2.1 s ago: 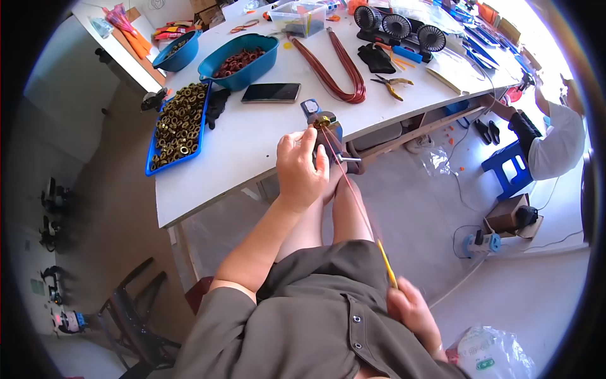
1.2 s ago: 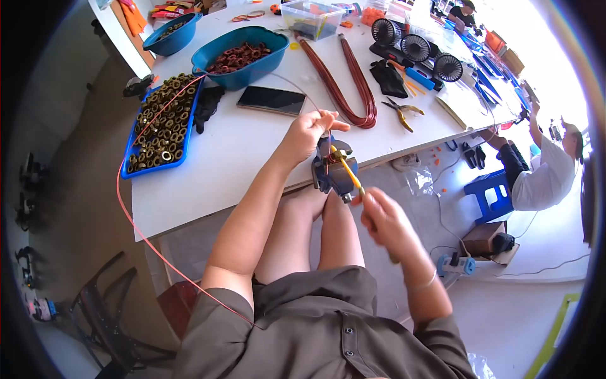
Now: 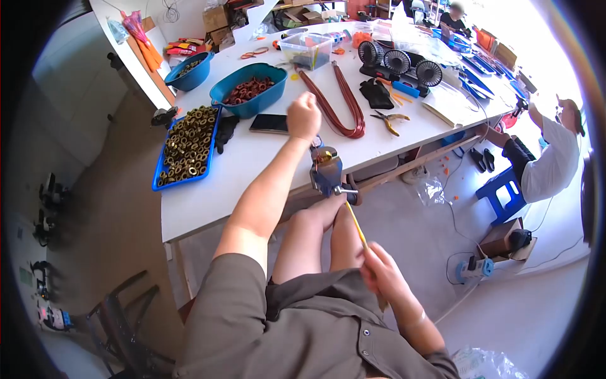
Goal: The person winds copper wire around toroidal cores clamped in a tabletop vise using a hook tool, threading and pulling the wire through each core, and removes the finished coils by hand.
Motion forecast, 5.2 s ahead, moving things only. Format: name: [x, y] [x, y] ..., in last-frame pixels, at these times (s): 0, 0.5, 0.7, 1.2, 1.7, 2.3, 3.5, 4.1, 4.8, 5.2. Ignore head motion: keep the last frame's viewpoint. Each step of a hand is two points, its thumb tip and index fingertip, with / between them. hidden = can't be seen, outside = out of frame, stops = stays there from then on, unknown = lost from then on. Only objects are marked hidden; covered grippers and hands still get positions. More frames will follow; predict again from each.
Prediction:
yellow hook tool with wooden handle: [366, 250] [366, 239] [403, 327] [349, 214] [370, 255] [361, 235] [339, 208] [413, 331] [335, 186] [398, 293]
strand of copper wire: [311, 95] [323, 144] [372, 225] [324, 96] [321, 119] [325, 90] [323, 103] [373, 220] [319, 107] [377, 223]
left hand: [311, 94]/[313, 99] [317, 119]/[323, 135] [346, 203]/[341, 200] [323, 96]/[324, 102] [314, 132]/[312, 134] [325, 93]/[325, 97] [321, 106]/[319, 112] [354, 205]/[350, 203] [318, 111]/[314, 117] [352, 187]/[359, 178]
right hand: [366, 250]/[360, 258] [365, 244]/[362, 250] [403, 330]/[398, 335] [352, 210]/[345, 222] [371, 263]/[365, 270] [367, 240]/[358, 249] [343, 207]/[333, 216] [417, 336]/[411, 341] [338, 187]/[329, 193] [407, 301]/[396, 310]

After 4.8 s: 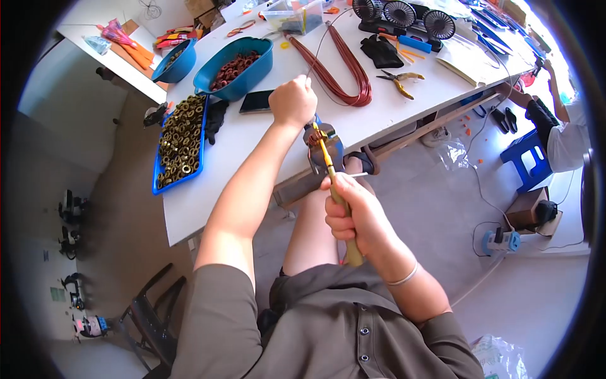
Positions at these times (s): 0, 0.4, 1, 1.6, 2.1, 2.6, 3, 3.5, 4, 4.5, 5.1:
yellow hook tool with wooden handle: [333, 178] [414, 300] [324, 181] [397, 284] [353, 215] [329, 191] [345, 194] [433, 320] [331, 185] [353, 206] [471, 264]
strand of copper wire: [309, 76] [389, 222] [324, 72] [359, 189] [329, 67] [306, 83] [316, 82] [395, 226] [307, 79] [318, 72] [418, 133]
left hand: [308, 80]/[305, 88] [354, 178]/[361, 167] [314, 82]/[311, 88] [339, 100]/[331, 87] [323, 75]/[322, 80] [297, 97]/[293, 101] [295, 95]/[289, 98] [370, 212]/[379, 205] [299, 90]/[297, 96] [316, 80]/[311, 85] [390, 128]/[390, 125]
right hand: [336, 178]/[326, 187] [423, 309]/[411, 318] [330, 184]/[315, 191] [407, 289]/[395, 298] [358, 222]/[346, 233] [333, 188]/[318, 196] [347, 193]/[336, 201] [438, 325]/[430, 332] [334, 185]/[320, 194] [361, 208]/[347, 216] [476, 265]/[463, 264]

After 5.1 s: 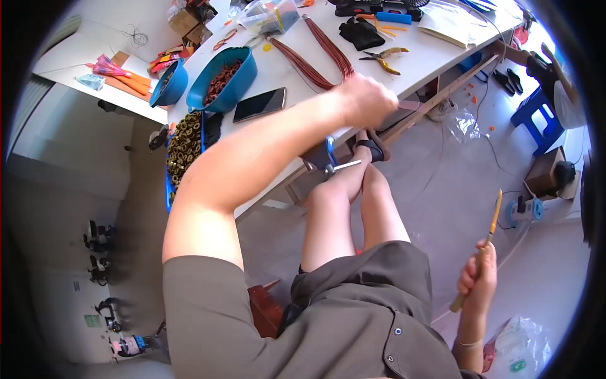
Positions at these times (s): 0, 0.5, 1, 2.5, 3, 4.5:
yellow hook tool with wooden handle: [487, 244] [340, 161] [353, 209] [473, 137] [350, 156] [333, 195]
strand of copper wire: [407, 109] [249, 100] [280, 79] [275, 304] [289, 302] [208, 242]
left hand: [376, 110]/[377, 106] [253, 118]/[255, 121] [296, 89]/[298, 105] [303, 137]/[304, 128] [293, 137]/[298, 127] [295, 137]/[293, 146]
right hand: [492, 245]/[478, 245] [343, 177]/[352, 172] [352, 231]/[358, 223] [454, 147]/[451, 144] [343, 169]/[346, 166] [313, 206]/[318, 167]

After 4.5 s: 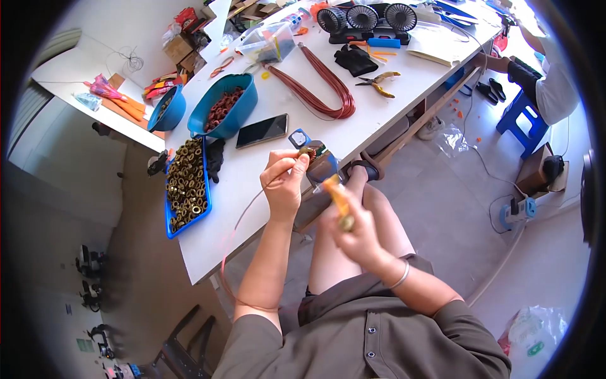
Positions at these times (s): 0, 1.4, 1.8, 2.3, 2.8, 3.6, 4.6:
yellow hook tool with wooden handle: [344, 210] [364, 230] [360, 204] [371, 216] [371, 233] [338, 164] [383, 249]
strand of copper wire: [225, 261] [232, 264] [232, 264] [232, 264] [232, 264] [283, 81] [241, 113]
metal vise handle: hidden [330, 202] [332, 198] [320, 186] [327, 197] stops
left hand: [305, 158]/[304, 167] [294, 202]/[299, 201] [315, 204]/[318, 197] [303, 228]/[299, 204] [248, 228]/[246, 205] [291, 79]/[300, 84] [239, 104]/[252, 105]
right hand: [325, 223]/[329, 185] [345, 238]/[341, 232] [345, 222]/[331, 208] [354, 229]/[348, 218] [369, 242]/[365, 241] [344, 173]/[353, 169] [385, 254]/[377, 263]

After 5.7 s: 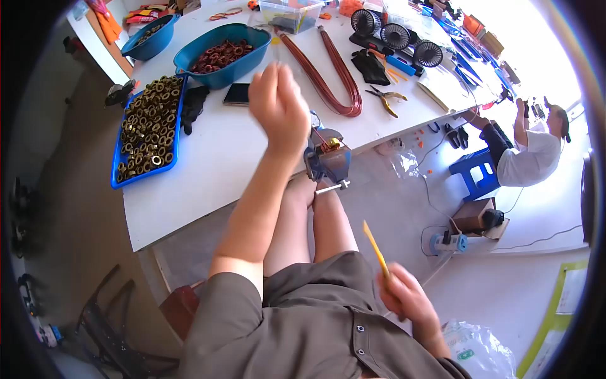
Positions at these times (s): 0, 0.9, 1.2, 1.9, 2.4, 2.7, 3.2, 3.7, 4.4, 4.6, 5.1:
yellow hook tool with wooden handle: [386, 273] [404, 303] [350, 170] [399, 278] [357, 195] [389, 281] [422, 259] [375, 240] [449, 181] [380, 204] [375, 181]
strand of copper wire: [294, 95] [377, 171] [325, 78] [435, 127] [347, 76] [358, 225] [365, 219] [371, 225] [384, 172] [386, 219] [424, 191]
toroidal core with copper windings: [331, 145] [331, 145] [331, 145] [331, 145] [331, 145] [331, 145] [335, 146] [338, 147] [299, 119] [320, 136] [331, 141]
metal vise handle: [330, 189] [330, 189] [330, 189] [330, 189] [330, 189] [330, 189] [330, 189] [348, 185] [354, 183] stops
left hand: [286, 73]/[289, 86] [354, 131]/[344, 134] [321, 84]/[316, 91] [368, 81]/[360, 87] [329, 83]/[322, 90] [329, 125]/[320, 105] [343, 143]/[345, 126] [344, 146]/[346, 128] [299, 113]/[298, 119] [311, 135]/[310, 142] [331, 143]/[327, 156]
right hand: [389, 277]/[378, 283] [408, 304]/[394, 309] [353, 173]/[344, 184] [400, 285]/[390, 288] [356, 204]/[348, 209] [391, 289]/[383, 292] [398, 261]/[406, 251] [368, 252]/[366, 253] [439, 171]/[431, 165] [371, 198]/[359, 202] [357, 169]/[356, 168]

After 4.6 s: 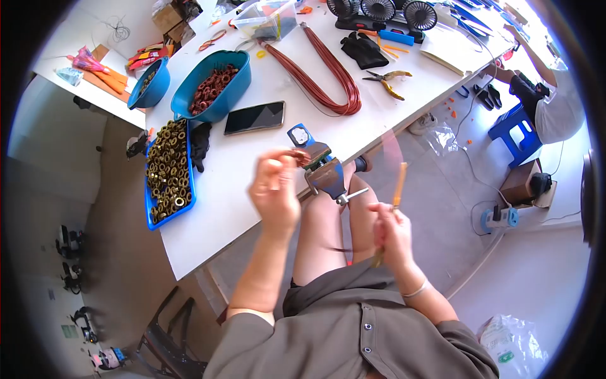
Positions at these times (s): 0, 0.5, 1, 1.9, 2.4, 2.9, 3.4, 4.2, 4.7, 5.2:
yellow hook tool with wooden handle: [394, 208] [373, 191] [332, 221] [405, 223] [399, 241] [385, 246] [350, 185] [353, 231] [373, 245] [351, 232]
strand of copper wire: [379, 242] [433, 193] [421, 228] [434, 229] [434, 229] [244, 85] [316, 80] [289, 80] [336, 188] [307, 78]
toroidal core with copper windings: [299, 158] [319, 156] stops
metal vise handle: [354, 194] [346, 199] [339, 202] hidden hidden [349, 198] stops
left hand: [285, 162]/[288, 169] [316, 160]/[315, 174] [314, 171]/[312, 179] [339, 188]/[342, 194] [381, 233]/[373, 234] [239, 82]/[249, 89] [314, 76]/[315, 79] [289, 85]/[290, 93] [300, 121]/[293, 119] [306, 81]/[304, 81]
right hand: [382, 204]/[371, 209] [348, 183]/[350, 181] [330, 205]/[323, 217] [389, 234]/[389, 231] [396, 246]/[390, 246] [382, 256]/[379, 256] [350, 197]/[354, 196] [354, 233]/[352, 248] [373, 247]/[369, 257] [353, 237]/[348, 250]

